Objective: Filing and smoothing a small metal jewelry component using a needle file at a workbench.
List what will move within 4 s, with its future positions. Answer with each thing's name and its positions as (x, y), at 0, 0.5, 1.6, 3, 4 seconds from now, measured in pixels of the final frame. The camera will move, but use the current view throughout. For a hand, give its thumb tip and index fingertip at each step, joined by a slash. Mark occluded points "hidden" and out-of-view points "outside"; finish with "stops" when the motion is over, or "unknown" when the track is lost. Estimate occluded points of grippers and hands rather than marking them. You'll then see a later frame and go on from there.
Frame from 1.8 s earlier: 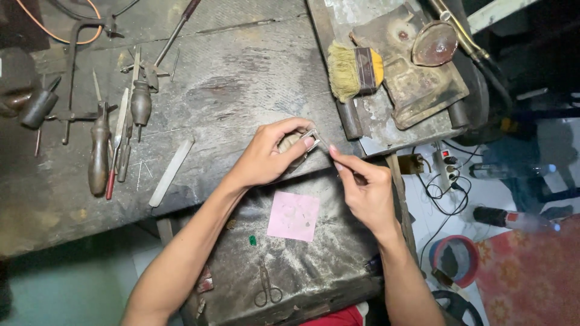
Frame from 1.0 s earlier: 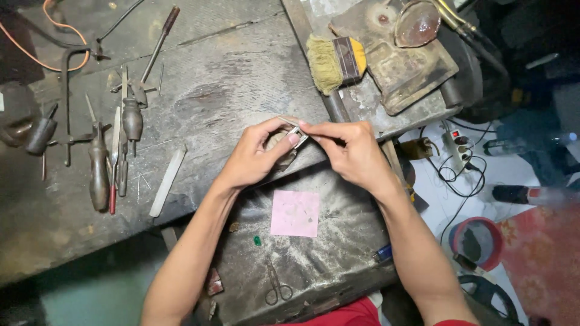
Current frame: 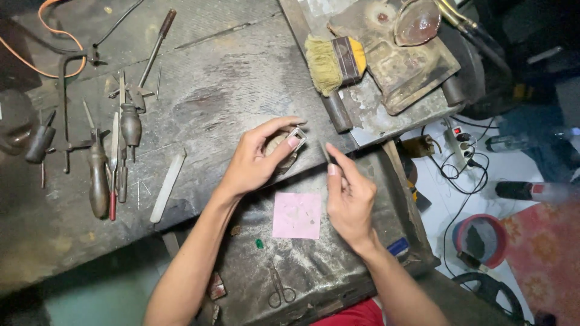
thin steel needle file: (325, 154) (311, 143) (313, 149) (316, 146) (310, 141)
left hand: (299, 140)/(304, 122) (295, 139)/(301, 127) stops
right hand: (335, 170)/(326, 149) (317, 166)/(306, 149) (320, 157)/(309, 148) (329, 160)/(315, 154) (324, 152)/(310, 141)

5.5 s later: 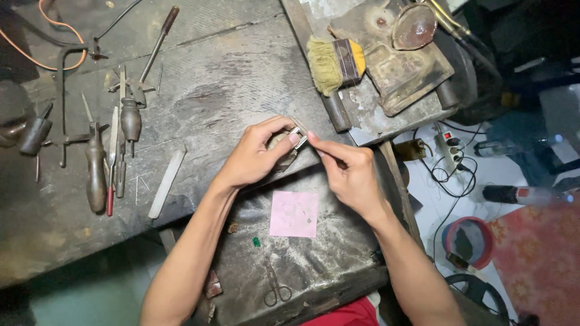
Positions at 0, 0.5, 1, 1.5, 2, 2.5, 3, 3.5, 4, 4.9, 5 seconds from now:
small square silver jewelry piece: (298, 137) (300, 138) (297, 133) (291, 133) (282, 133) (293, 135) (298, 135) (300, 137) stops
thin steel needle file: (307, 135) (310, 138) (329, 160) (316, 158) (314, 160) (323, 154) (325, 153) (319, 145) (315, 141) (317, 148) (318, 148)
left hand: (297, 137)/(302, 134) (297, 138)/(301, 136) (302, 143)/(293, 125) (302, 143)/(288, 109) (301, 141)/(278, 124) (316, 146)/(283, 134) (299, 139)/(297, 125) (298, 138)/(303, 127) stops
right hand: (321, 151)/(307, 143) (324, 154)/(311, 146) (342, 181)/(339, 158) (329, 182)/(327, 159) (327, 183)/(323, 161) (333, 177)/(333, 155) (335, 175)/(333, 153) (331, 156)/(321, 143) (326, 154)/(317, 140) (325, 157)/(317, 147) (326, 160)/(317, 150)

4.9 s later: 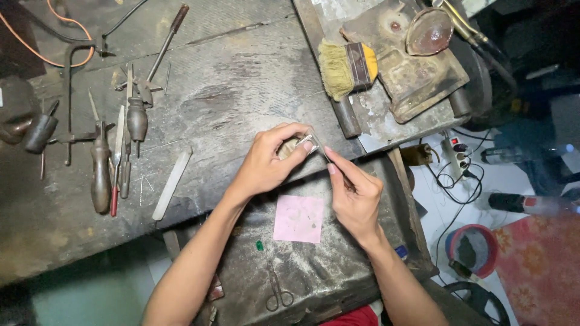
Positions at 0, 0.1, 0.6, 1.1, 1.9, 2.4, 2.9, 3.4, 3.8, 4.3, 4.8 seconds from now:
thin steel needle file: (324, 155) (326, 155) (326, 159) (325, 160) (316, 143) (319, 145) (323, 151) (326, 158) (324, 153) (325, 158) (326, 161)
right hand: (333, 165)/(324, 154) (333, 167)/(324, 157) (335, 171)/(324, 163) (334, 174)/(324, 167) (329, 162)/(316, 157) (329, 167)/(318, 161) (333, 171)/(321, 164) (337, 178)/(325, 170) (334, 174)/(321, 165) (337, 179)/(325, 169) (337, 182)/(326, 174)

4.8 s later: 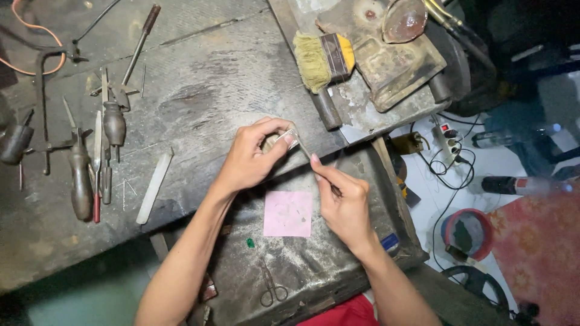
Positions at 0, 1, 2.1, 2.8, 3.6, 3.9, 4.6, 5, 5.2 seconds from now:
small square silver jewelry piece: (289, 139) (291, 137) (273, 127) stops
thin steel needle file: (306, 153) (308, 153) (301, 146) (286, 142) (285, 143) (285, 144) (285, 141) (295, 135) (289, 145)
left hand: (290, 136)/(295, 133) (290, 136)/(296, 133) (282, 133)/(274, 113) (270, 127)/(271, 116) (271, 128)/(271, 119) (272, 128)/(270, 119) (273, 127)/(271, 119) (273, 130)/(270, 117) (272, 130)/(263, 110)
right hand: (318, 173)/(307, 166) (318, 173)/(307, 164) (306, 165)/(304, 141) (290, 167)/(290, 141) (291, 169)/(290, 145) (291, 169)/(288, 144) (292, 166)/(289, 141) (297, 162)/(298, 135) (294, 170)/(295, 143)

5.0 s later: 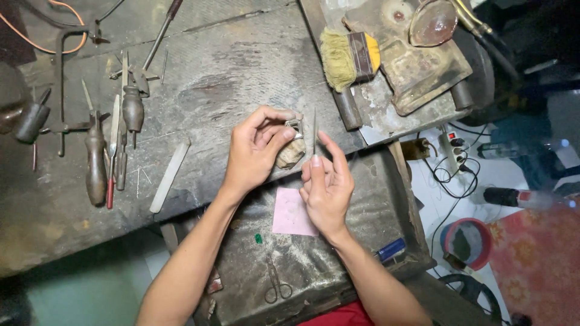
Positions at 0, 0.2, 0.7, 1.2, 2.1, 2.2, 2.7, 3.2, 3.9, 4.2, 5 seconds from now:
thin steel needle file: (315, 134) (308, 144) (308, 137) (306, 137) (307, 141) (307, 144) (305, 139) (310, 134) (304, 137) (302, 138) (302, 142)
right hand: (315, 162)/(318, 135) (312, 169)/(314, 142) (313, 164)/(313, 138) (312, 165)/(311, 139) (314, 166)/(310, 140) (314, 168)/(310, 144) (312, 166)/(310, 141) (317, 160)/(317, 132) (310, 164)/(309, 138) stops

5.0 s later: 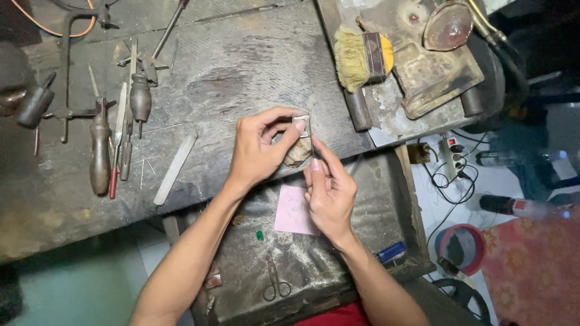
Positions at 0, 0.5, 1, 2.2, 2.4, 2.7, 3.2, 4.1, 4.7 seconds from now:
small square silver jewelry piece: (302, 126) (300, 126) (300, 126) (301, 126) (301, 125) (300, 126) (302, 126) (321, 141) (321, 142)
thin steel needle file: (312, 139) (311, 132) (311, 139) (311, 144) (311, 137) (310, 128) (334, 138) (331, 146) (332, 149)
left hand: (304, 123)/(305, 112) (302, 123)/(305, 114) (302, 123)/(305, 114) (303, 122)/(304, 113) (303, 121)/(304, 113) (304, 121)/(304, 112) (313, 134)/(308, 100) (323, 143)/(317, 137) (323, 138)/(318, 139)
right hand: (318, 163)/(315, 138) (318, 156)/(315, 132) (318, 161)/(315, 137) (316, 169)/(315, 143) (316, 164)/(314, 138) (318, 153)/(318, 127) (338, 165)/(342, 139) (343, 167)/(338, 146) (341, 169)/(337, 148)

